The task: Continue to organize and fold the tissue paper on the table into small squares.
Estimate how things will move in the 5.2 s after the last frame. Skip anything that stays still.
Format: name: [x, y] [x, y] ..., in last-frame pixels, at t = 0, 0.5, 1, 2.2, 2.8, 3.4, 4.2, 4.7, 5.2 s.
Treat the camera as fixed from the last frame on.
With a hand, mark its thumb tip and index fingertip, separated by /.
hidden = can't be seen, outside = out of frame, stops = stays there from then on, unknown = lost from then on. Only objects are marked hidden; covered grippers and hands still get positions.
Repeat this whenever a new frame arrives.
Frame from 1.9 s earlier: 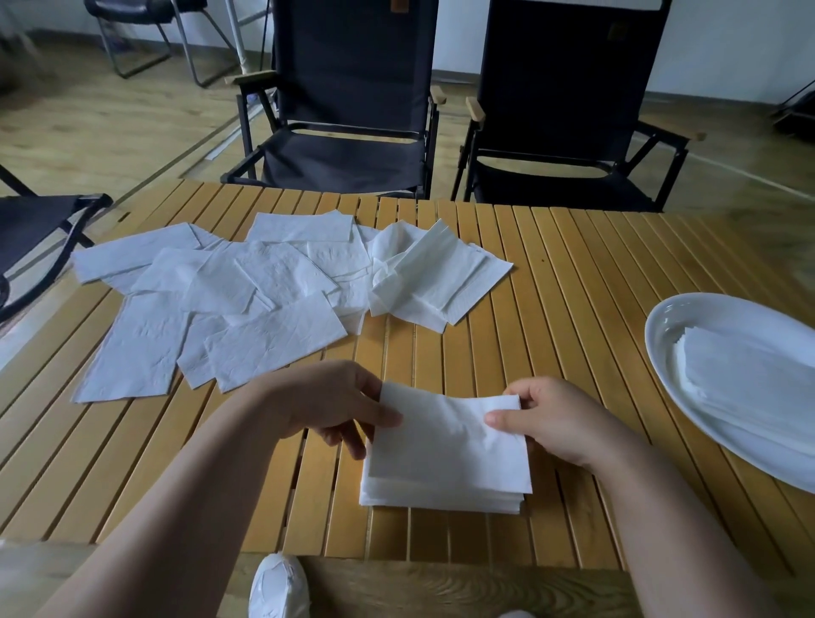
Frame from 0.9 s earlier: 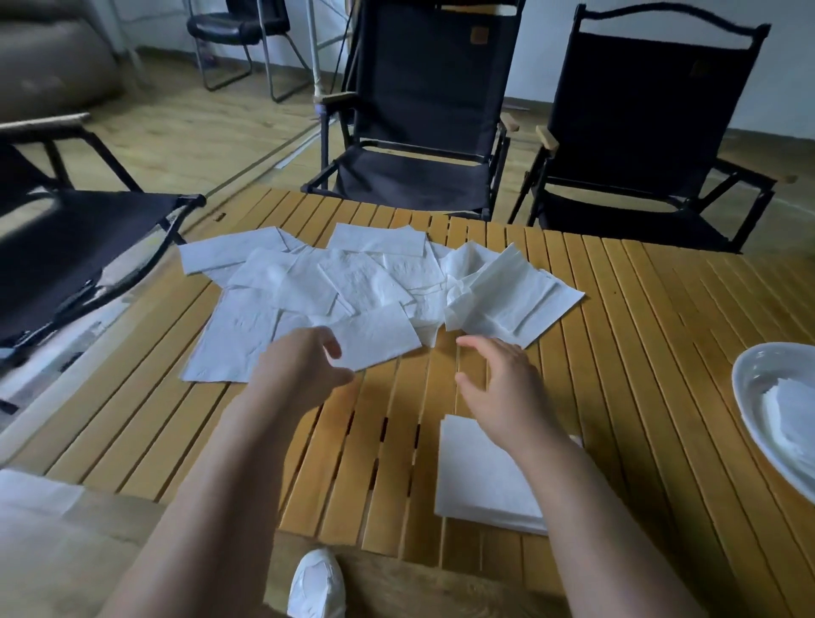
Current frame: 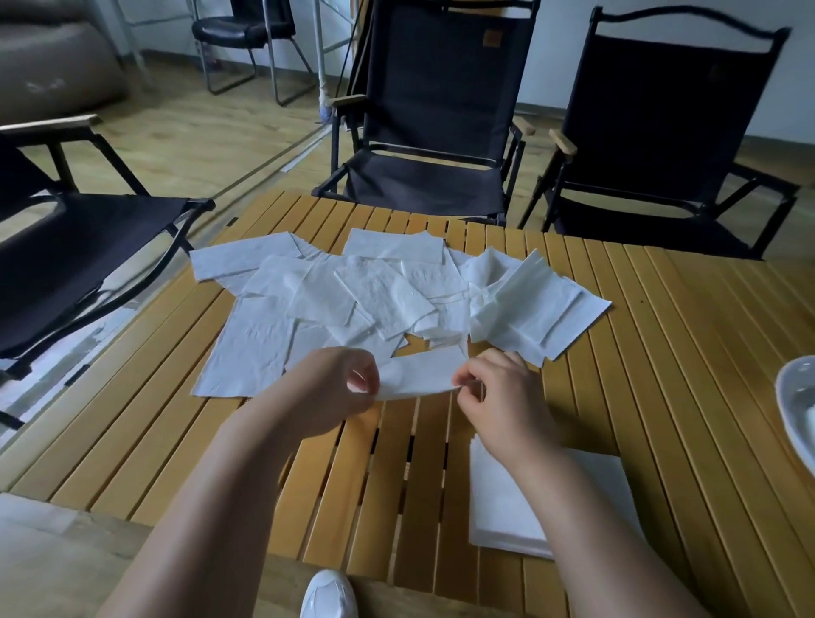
white folded tissue: [418, 373] [506, 394] [589, 440] [595, 496] stops
white folded tissue: [507, 292] [507, 292] [507, 292] [507, 292] [507, 292] [518, 335] [524, 338] [528, 340] [535, 348]
white folded tissue: [522, 345] [522, 345] [522, 345] [522, 345] [522, 345] [531, 397] [541, 401] [559, 403] [566, 404]
left hand: [372, 393]/[379, 388] [441, 365]/[449, 359] [496, 381]/[504, 395] [509, 404]/[490, 373] [492, 364]/[486, 335] [496, 367]/[475, 378] [503, 371]/[515, 362] [515, 383]/[530, 360] [526, 383]/[532, 366]
right hand: [465, 386]/[453, 384] [566, 384]/[561, 382] [624, 394]/[621, 404] [592, 404]/[602, 394] [548, 381]/[539, 355] [557, 400]/[557, 385] [556, 395]/[554, 396] [555, 404]/[563, 405] [563, 396]/[560, 374]

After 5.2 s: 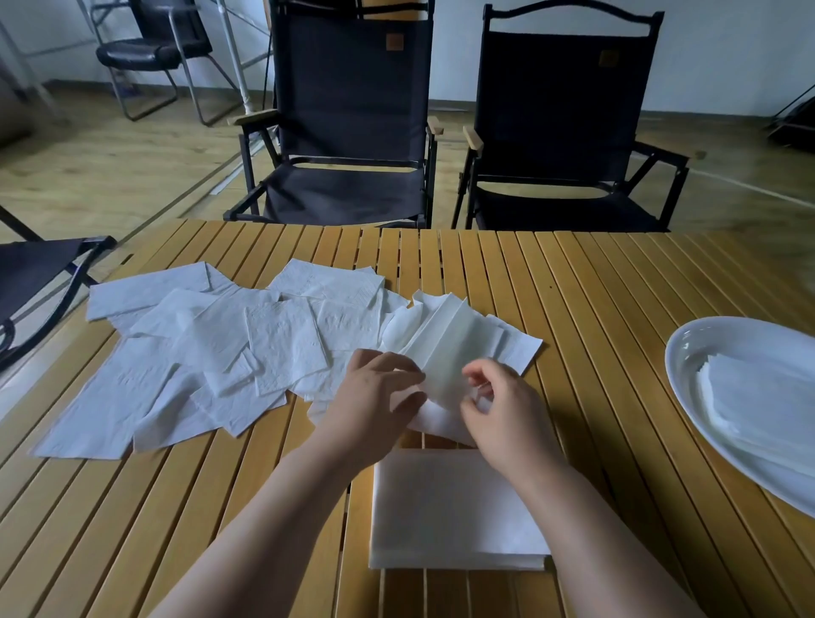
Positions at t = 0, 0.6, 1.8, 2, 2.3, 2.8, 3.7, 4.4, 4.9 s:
white folded tissue: [439, 350] [440, 367] [450, 421] [451, 471] [460, 500] [457, 503] [457, 503] [457, 503] hidden
white folded tissue: [481, 342] [481, 342] [481, 342] [481, 342] [481, 342] [481, 342] [444, 346] [453, 371] [463, 486]
left hand: [423, 390]/[431, 372] [410, 377]/[425, 386] [394, 391]/[396, 413] [394, 434]/[391, 451] [408, 464]/[393, 476] [404, 428]/[372, 438] [404, 352]/[410, 349] [394, 353]/[399, 354] [383, 433]/[389, 441]
right hand: [466, 397]/[462, 375] [472, 385]/[462, 329] [487, 373]/[496, 386] [484, 441]/[504, 454] [491, 460]/[512, 465] [486, 446]/[508, 436] [465, 313]/[449, 291] [504, 331]/[497, 330] [510, 442]/[513, 443]

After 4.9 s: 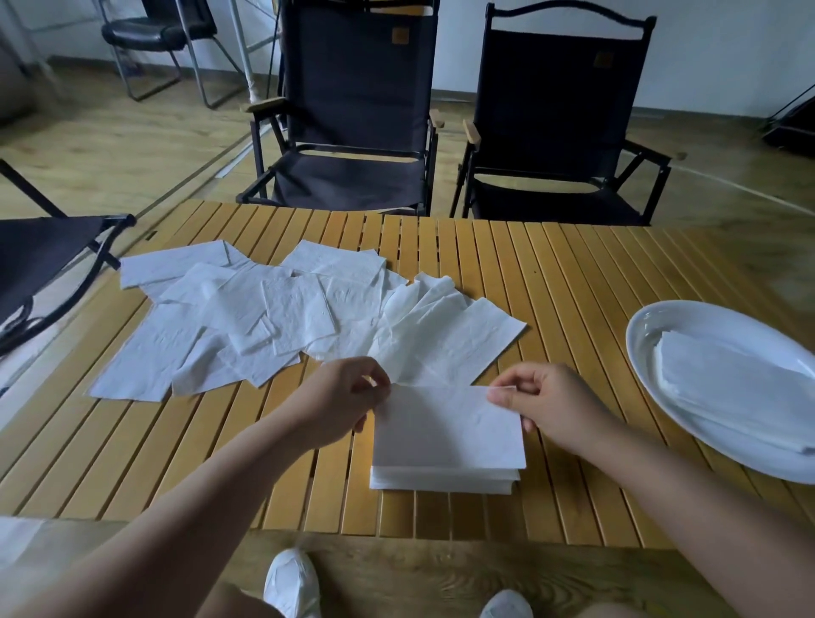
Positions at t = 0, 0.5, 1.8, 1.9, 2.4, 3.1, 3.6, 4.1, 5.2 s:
white folded tissue: [448, 427] [443, 441] [443, 449] [443, 449] [443, 449] [443, 449] hidden hidden hidden
white folded tissue: [474, 342] [474, 342] [466, 346] [469, 348] [453, 335] [433, 394] [443, 436] [442, 443] [444, 443]
left hand: [384, 383]/[388, 390] [388, 407]/[389, 406] [419, 344]/[418, 348] [418, 341]/[419, 344] [395, 316]/[400, 320] [363, 355]/[371, 359] [380, 390]/[380, 394] [382, 396]/[381, 389] [392, 356]/[394, 355]
right hand: [489, 393]/[491, 394] [477, 411]/[485, 411] [504, 313]/[468, 304] [497, 309]/[481, 310] [502, 310]/[494, 306] [484, 364]/[484, 364] [496, 406]/[502, 403] [488, 411]/[501, 401] [450, 312]/[458, 307]

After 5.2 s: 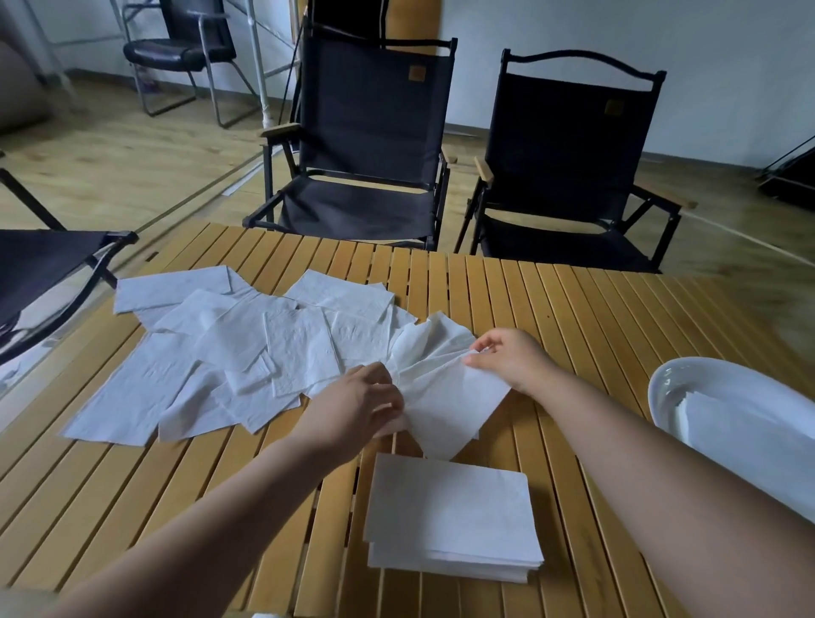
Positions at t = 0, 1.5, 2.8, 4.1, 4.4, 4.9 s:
white folded tissue: [448, 398] [423, 387] [451, 490] [449, 503] stops
white folded tissue: [302, 349] [302, 349] [302, 349] [297, 349] [298, 349] [316, 367]
left hand: [401, 406]/[403, 405] [380, 359]/[375, 339] [402, 449]/[399, 445] [293, 380]/[296, 379] [287, 379]/[288, 373] [323, 377]/[323, 370]
right hand: [462, 358]/[471, 354] [464, 376]/[484, 323] [508, 462]/[510, 465] [327, 373]/[328, 359] [336, 362]/[331, 372] [327, 370]/[325, 356]

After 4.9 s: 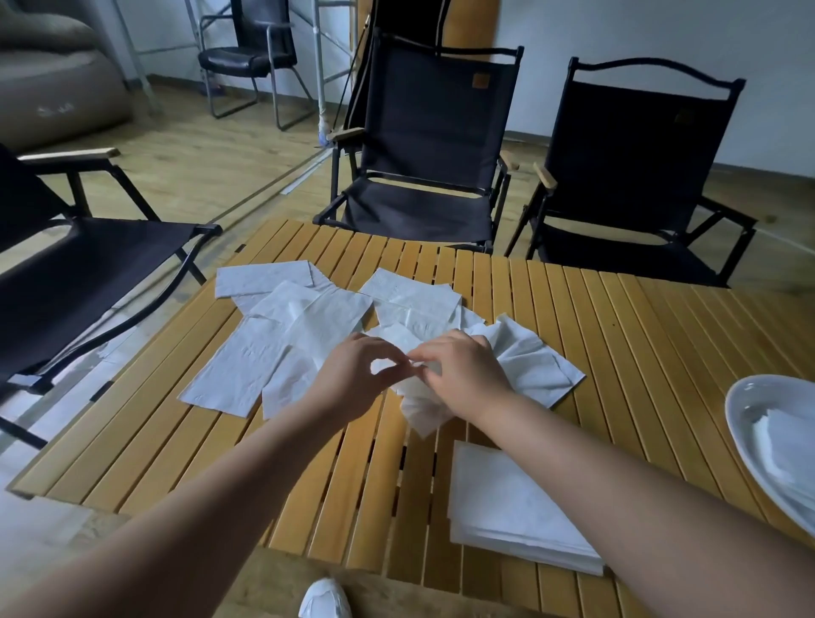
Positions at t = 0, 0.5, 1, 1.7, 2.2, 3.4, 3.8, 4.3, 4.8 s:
white folded tissue: [401, 357] [485, 385] [548, 424] [529, 499] stops
white folded tissue: [535, 372] [535, 372] [535, 372] [535, 372] [526, 375] [546, 416] [559, 433] [547, 435] [547, 420]
left hand: [412, 365]/[410, 360] [440, 378]/[439, 371] [491, 384]/[490, 387] [480, 454]/[462, 442] [498, 372]/[500, 359] [503, 354]/[469, 328] [494, 389]/[502, 370] [493, 396]/[504, 385] [494, 378]/[504, 381]
right hand: [412, 360]/[408, 348] [528, 350]/[523, 342] [601, 408]/[596, 422] [573, 480]/[607, 489] [557, 382]/[552, 346] [591, 385]/[606, 363] [619, 386]/[619, 376] [598, 418]/[603, 395] [608, 411]/[603, 401]

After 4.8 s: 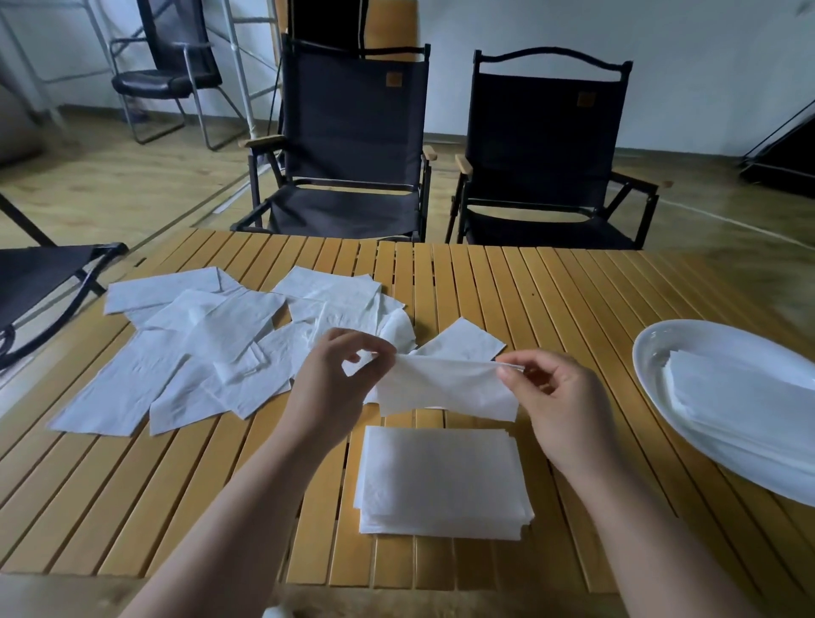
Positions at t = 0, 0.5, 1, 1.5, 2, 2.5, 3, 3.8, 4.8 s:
white folded tissue: [446, 386] [447, 409] [446, 472] [450, 483] [450, 483] [450, 483] [450, 483] hidden hidden
white folded tissue: [458, 343] [458, 343] [458, 343] [461, 350] [465, 376] [450, 382] [499, 415] [475, 482] [468, 477]
white folded tissue: [425, 392] [425, 392] [425, 392] [432, 396] [435, 399] stops
left hand: [388, 351]/[396, 351] [385, 354]/[400, 353] [400, 433]/[391, 434] [411, 400]/[432, 383] [432, 409]/[435, 388] [406, 368]/[416, 364] [419, 380]/[414, 396] [407, 441]/[402, 430] [406, 437]/[408, 432]
right hand: [504, 367]/[500, 358] [499, 380]/[502, 372] [487, 447]/[501, 439] [473, 400]/[453, 372] [453, 397]/[447, 400] [474, 387]/[470, 385] [506, 381]/[515, 385] [497, 453]/[522, 454] [500, 423]/[510, 431]

